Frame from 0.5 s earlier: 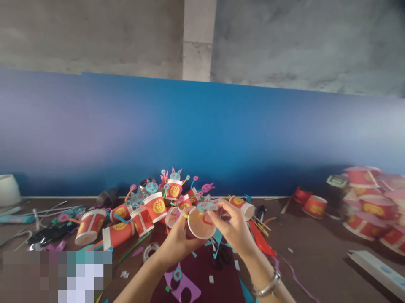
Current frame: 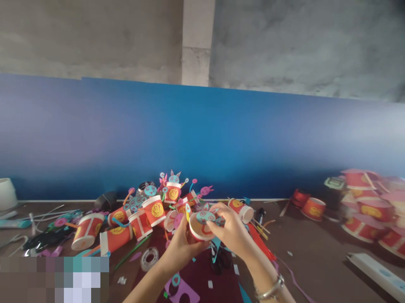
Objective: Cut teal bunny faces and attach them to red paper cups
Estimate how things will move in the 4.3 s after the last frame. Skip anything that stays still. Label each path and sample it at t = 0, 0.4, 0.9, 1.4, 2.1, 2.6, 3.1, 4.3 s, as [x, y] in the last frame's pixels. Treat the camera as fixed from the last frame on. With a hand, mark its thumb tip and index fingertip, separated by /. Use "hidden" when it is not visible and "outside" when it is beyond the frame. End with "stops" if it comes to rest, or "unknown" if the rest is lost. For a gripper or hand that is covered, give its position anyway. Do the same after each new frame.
red paper cup with teal bunny face and straw arms: [201, 226] [195, 223] [186, 216] [185, 217] [187, 217] [190, 220] [194, 225] [194, 231]
left hand: [212, 243]/[203, 216] [204, 225]/[195, 209] [188, 211]/[187, 200] [189, 213]/[184, 198] [191, 215]/[185, 200] [198, 219]/[190, 205] [174, 206]/[176, 208] [186, 213]/[188, 215]
right hand: [210, 220]/[208, 222] [222, 199]/[217, 194] [192, 235]/[191, 237] [191, 238]/[191, 245] [195, 240]/[193, 245] [194, 242]/[192, 214] [193, 243]/[192, 222] [194, 251]/[189, 223]

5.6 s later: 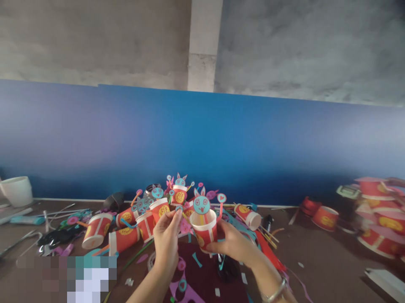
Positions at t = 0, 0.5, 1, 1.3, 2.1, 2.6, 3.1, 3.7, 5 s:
red paper cup with teal bunny face and straw arms: [205, 231] [204, 231] [204, 232] [204, 233] [196, 217] [198, 218] [202, 214] [179, 197] [175, 199]
left hand: [181, 212]/[179, 216] [182, 211]/[177, 212] [184, 212]/[181, 218] [184, 210]/[176, 200] [200, 218]/[197, 205] [198, 216]/[199, 210] [191, 211]/[185, 204] [164, 198]/[159, 192] [145, 196]/[142, 192]
right hand: [205, 250]/[203, 227] [206, 251]/[203, 228] [206, 253]/[204, 228] [206, 255]/[202, 231] [195, 245]/[197, 251] [203, 249]/[201, 239] [198, 226]/[198, 217] [177, 207]/[181, 199] [175, 209]/[182, 201]

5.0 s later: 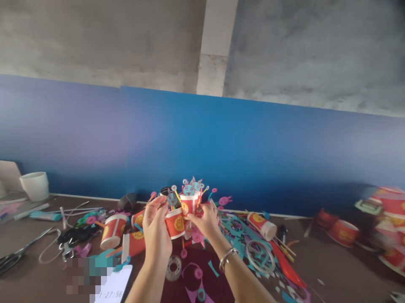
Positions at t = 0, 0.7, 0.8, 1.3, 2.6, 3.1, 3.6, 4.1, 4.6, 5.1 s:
plain red paper cup: hidden hidden hidden [231, 236] [230, 248] [221, 256] [217, 260] [214, 260] [211, 257] [210, 255]
short stack of red paper cups: [262, 226] [262, 224] [263, 222] [241, 228] [258, 223] [257, 230] [266, 230] [282, 235] stops
black-handled scissors: [244, 279] [244, 279] [244, 279] [244, 279] [244, 279] [244, 279] [244, 279] [240, 279] [261, 281] [265, 280]
left hand: [168, 203]/[163, 198] [216, 234]/[217, 231] [222, 243]/[226, 237] [234, 248]/[228, 218] [236, 254]/[221, 226] [224, 245]/[217, 232] [221, 252]/[214, 240] [217, 254]/[209, 238] [210, 252]/[204, 236] [214, 259]/[204, 238]
right hand: [190, 215]/[197, 207] [266, 226]/[265, 229] [265, 223]/[263, 227] [239, 232]/[245, 245] [260, 224]/[255, 217] [244, 250]/[240, 243] [262, 239]/[262, 230] [247, 281]/[232, 255] outside/[258, 286] [262, 292]/[251, 276]

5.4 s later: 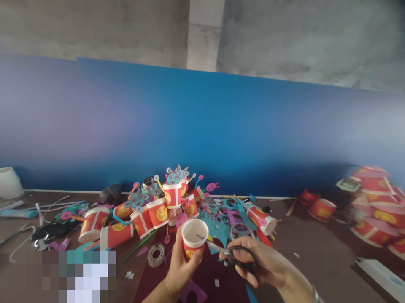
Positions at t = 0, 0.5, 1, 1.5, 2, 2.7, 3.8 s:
plain red paper cup: [194, 240] [197, 241] [203, 247] [202, 243] [207, 251] [189, 230] [183, 227]
black-handled scissors: [233, 256] [249, 245] [227, 253] [225, 250] [225, 260] [243, 265] [218, 278]
left hand: [199, 248]/[189, 224] [200, 245]/[192, 223] [208, 258]/[200, 230] [205, 253]/[196, 223] [212, 262]/[205, 228] [188, 223]/[184, 212] [176, 221]/[179, 213]
right hand: [230, 249]/[224, 259] [245, 254]/[237, 251] [229, 265]/[224, 263] [223, 245]/[220, 247] [221, 266]/[217, 256] [237, 273]/[230, 260] [214, 294]/[211, 279]

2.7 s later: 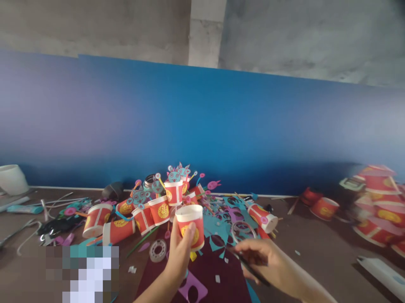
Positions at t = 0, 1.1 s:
black-handled scissors: [244, 262] [219, 274]
left hand: [190, 220]/[185, 210] [178, 218]/[181, 211]
right hand: [238, 270]/[231, 256] [215, 289]/[212, 275]

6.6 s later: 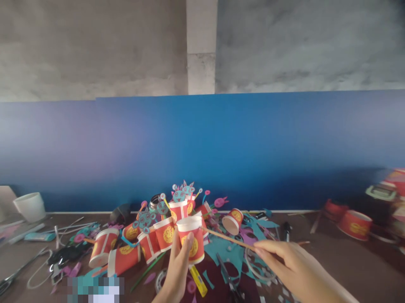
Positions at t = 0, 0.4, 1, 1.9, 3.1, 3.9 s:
plain red paper cup: [192, 240] [200, 244] [198, 243] [208, 253] [189, 235] [197, 244]
thin wooden stick: [237, 242] [239, 254] [239, 258] [226, 263] [211, 269] [263, 276]
left hand: [188, 233]/[182, 222] [205, 246]/[195, 223] [203, 248]/[191, 222] [219, 272]/[215, 243] [182, 228]/[194, 228] [204, 246]/[202, 232]
right hand: [255, 248]/[260, 267] [247, 257]/[244, 260] [248, 262]/[249, 268] [230, 256]/[227, 259] [216, 275]/[218, 296] [245, 243]/[238, 249]

